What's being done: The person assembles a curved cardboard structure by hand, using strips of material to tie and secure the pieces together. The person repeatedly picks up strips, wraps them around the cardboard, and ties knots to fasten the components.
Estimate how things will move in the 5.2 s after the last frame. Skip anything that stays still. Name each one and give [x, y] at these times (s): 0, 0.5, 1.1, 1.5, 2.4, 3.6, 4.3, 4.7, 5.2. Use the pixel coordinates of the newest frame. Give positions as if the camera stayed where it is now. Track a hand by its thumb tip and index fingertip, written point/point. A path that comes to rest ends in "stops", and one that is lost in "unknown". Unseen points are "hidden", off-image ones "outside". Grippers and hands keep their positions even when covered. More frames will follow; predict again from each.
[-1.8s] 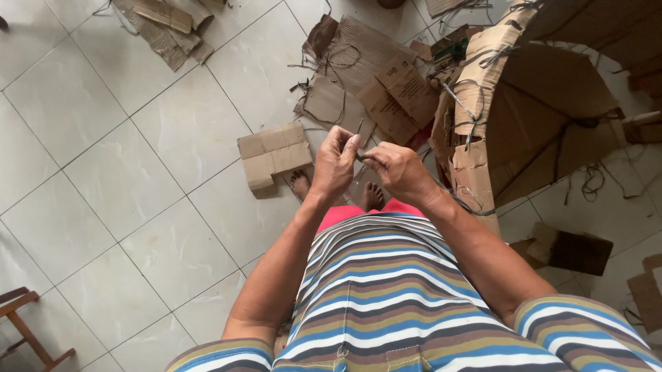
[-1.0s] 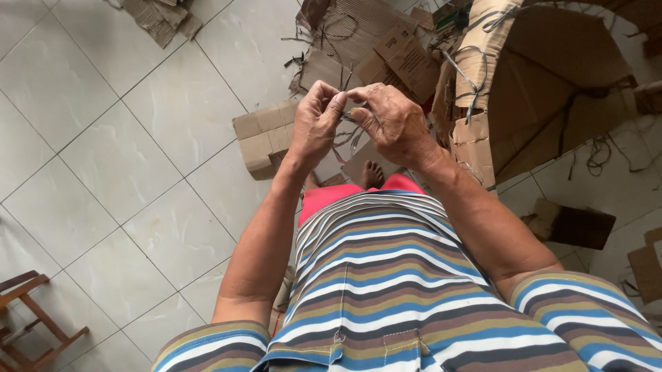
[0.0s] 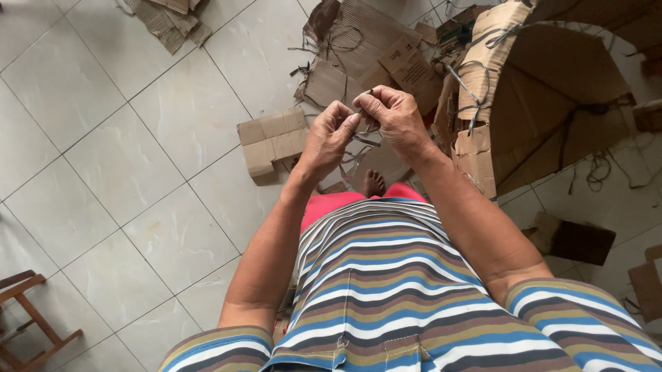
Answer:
grey plastic tying strip: [360, 129] [351, 120] [360, 123] [362, 127] [367, 119] [377, 108] [445, 149] [522, 211] [533, 193]
left hand: [357, 113]/[357, 120] [339, 96]/[352, 118] [355, 106]/[367, 125] [357, 105]/[367, 126] [356, 113]/[361, 122] [328, 112]/[332, 121] [413, 137]/[417, 146] [487, 156]/[491, 163] [521, 157]/[522, 163]
right hand: [360, 93]/[355, 100] [367, 96]/[356, 94] [362, 111]/[361, 113] [366, 102]/[361, 116] [384, 97]/[379, 117] [483, 120]/[488, 112] [517, 155]/[498, 165] [635, 159]/[607, 166] [553, 219]/[540, 226]

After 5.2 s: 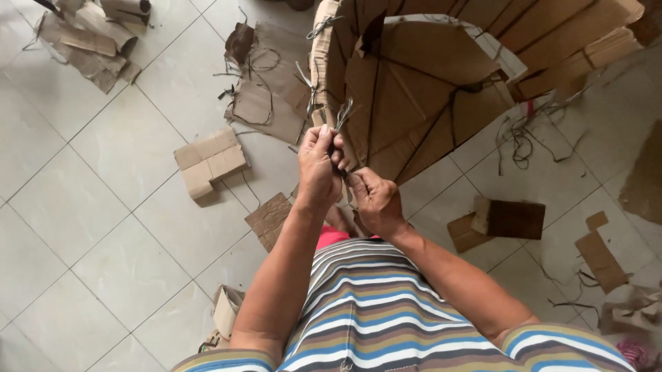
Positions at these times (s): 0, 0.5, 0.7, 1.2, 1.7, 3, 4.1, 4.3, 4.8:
grey plastic tying strip: [339, 155] [358, 145] [372, 135] [436, 119] [463, 120] [452, 125] [463, 112] [464, 124] [456, 115]
left hand: [325, 125]/[330, 130] [347, 137]/[352, 143] [362, 133]/[368, 140] [432, 121]/[436, 126] [452, 122]/[453, 128] [449, 122]/[446, 132] [463, 111]/[460, 117] [452, 108]/[453, 113] [451, 120]/[453, 114]
right hand: [354, 174]/[349, 184] [365, 140]/[352, 142] [378, 130]/[373, 133] [439, 112]/[437, 111] [462, 109]/[461, 117] [446, 136]/[446, 122] [467, 105]/[465, 110] [479, 108]/[478, 133] [467, 107]/[451, 95]

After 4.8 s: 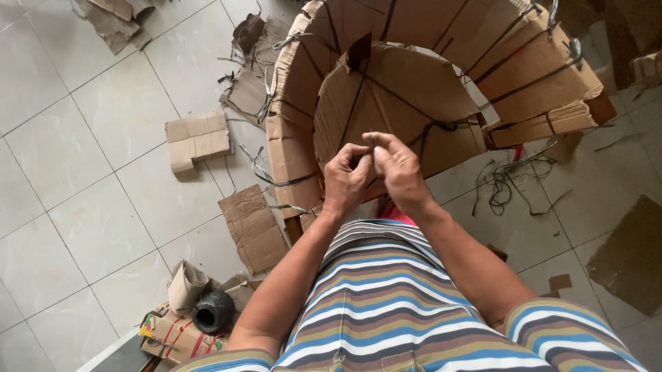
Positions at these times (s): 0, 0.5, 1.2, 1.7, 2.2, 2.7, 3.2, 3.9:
grey plastic tying strip: [370, 153] [363, 152] [370, 169] [361, 162] [366, 165] [361, 168] [356, 168] [366, 181]
left hand: [368, 156]/[371, 151] [364, 155]/[364, 157] [370, 173]/[367, 172] [361, 167]/[363, 169] [366, 166]/[367, 170] [354, 165]/[354, 168] [356, 165]/[357, 168] [369, 184]/[360, 181]
right hand: [378, 148]/[366, 134] [367, 165]/[364, 150] [372, 159]/[370, 168] [369, 160]/[369, 158] [374, 158]/[363, 154] [381, 164]/[375, 153] [366, 170]/[362, 168] [369, 179]/[369, 185]

